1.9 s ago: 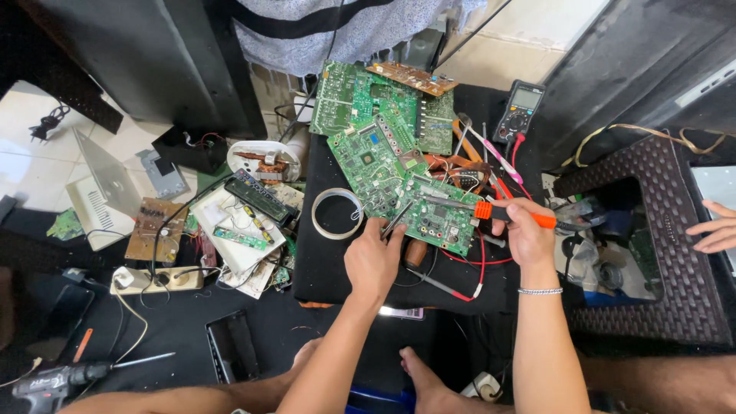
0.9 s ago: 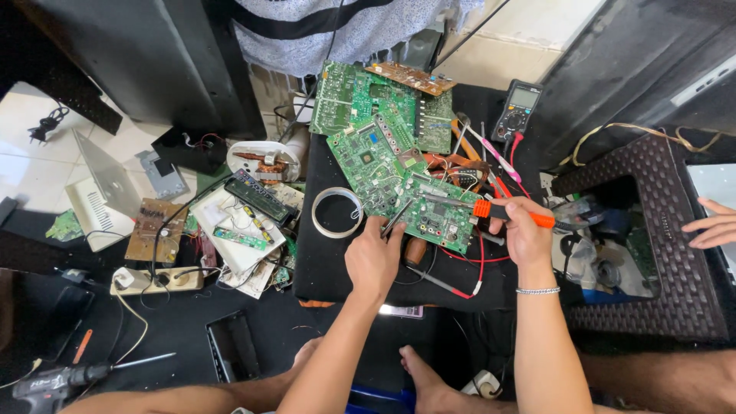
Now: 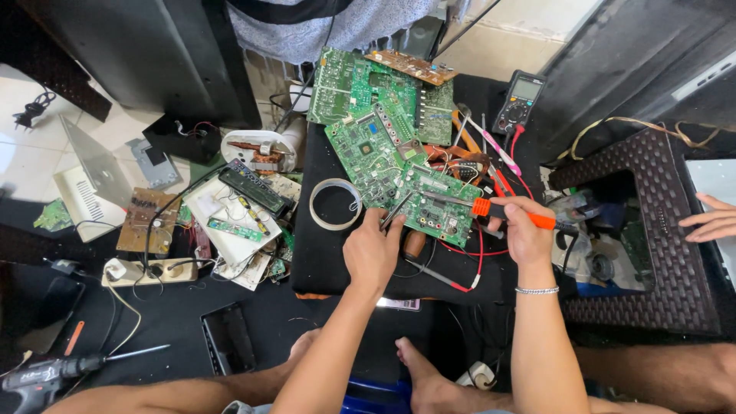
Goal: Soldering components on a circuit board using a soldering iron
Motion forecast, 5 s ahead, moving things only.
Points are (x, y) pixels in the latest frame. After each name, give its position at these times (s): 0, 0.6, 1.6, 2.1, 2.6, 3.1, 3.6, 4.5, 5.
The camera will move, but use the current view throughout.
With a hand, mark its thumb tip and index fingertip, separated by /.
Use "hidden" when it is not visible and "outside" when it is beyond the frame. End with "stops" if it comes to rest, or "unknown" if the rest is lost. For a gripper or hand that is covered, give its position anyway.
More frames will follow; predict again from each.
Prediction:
orange soldering iron: (490, 209) (487, 208) (492, 209) (490, 209) (493, 205) (509, 199) (515, 205) (510, 194) (504, 204)
metal tweezers: (396, 210) (395, 211) (396, 210) (396, 210) (395, 209) (390, 205) (369, 225) (404, 216) (408, 215)
left hand: (400, 220)/(386, 221) (401, 219)/(385, 221) (401, 220)/(386, 221) (400, 220)/(386, 222) (400, 220)/(385, 219) (399, 214)/(382, 210) (382, 220)/(370, 211) (420, 211)/(412, 201) (424, 198)/(419, 193)
right hand: (506, 209)/(494, 201) (504, 207)/(492, 199) (511, 206)/(497, 199) (508, 206)/(494, 199) (515, 204)/(501, 196) (532, 199)/(523, 194) (540, 205)/(529, 200) (535, 197)/(517, 189) (527, 203)/(512, 196)

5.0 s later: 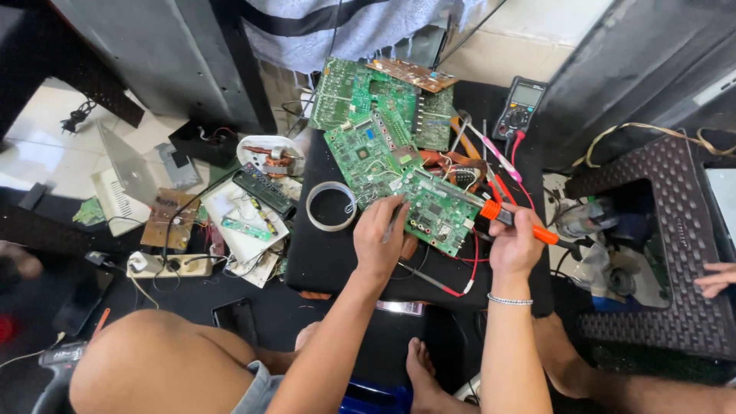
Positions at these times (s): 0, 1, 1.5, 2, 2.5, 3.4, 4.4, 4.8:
orange soldering iron: (498, 213) (487, 214) (481, 218) (482, 217) (483, 216) (483, 213) (486, 208) (489, 213)
left hand: (409, 205)/(404, 200) (405, 202)/(398, 200) (400, 201)/(398, 200) (402, 202)/(398, 203) (402, 202)/(398, 204) (398, 201)/(393, 203) (397, 220)/(379, 220) (398, 221)/(381, 219)
right hand: (521, 212)/(507, 204) (506, 210)/(495, 206) (492, 218)/(487, 211) (492, 217)/(487, 210) (494, 217)/(489, 209) (491, 213)/(490, 202) (498, 206)/(491, 199) (500, 212)/(494, 204)

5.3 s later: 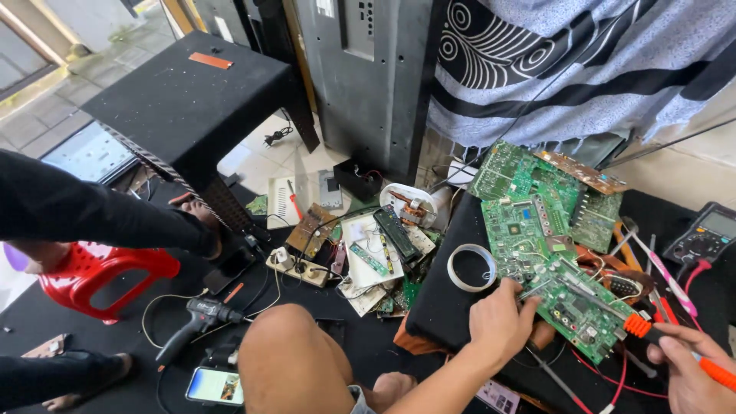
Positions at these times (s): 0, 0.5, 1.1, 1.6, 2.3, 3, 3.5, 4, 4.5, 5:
orange soldering iron: (647, 331) (643, 334) (643, 334) (640, 338) (633, 336) (635, 339) (635, 339) (634, 341) (634, 340) (642, 343)
right hand: (664, 337)/(661, 324) (653, 345)/(655, 331) (655, 344)/(654, 332) (659, 346)/(653, 333) (649, 345)/(645, 332) (648, 345)/(645, 334) (649, 345)/(645, 334) (651, 348)/(647, 337) (650, 348)/(648, 335) (660, 351)/(655, 337)

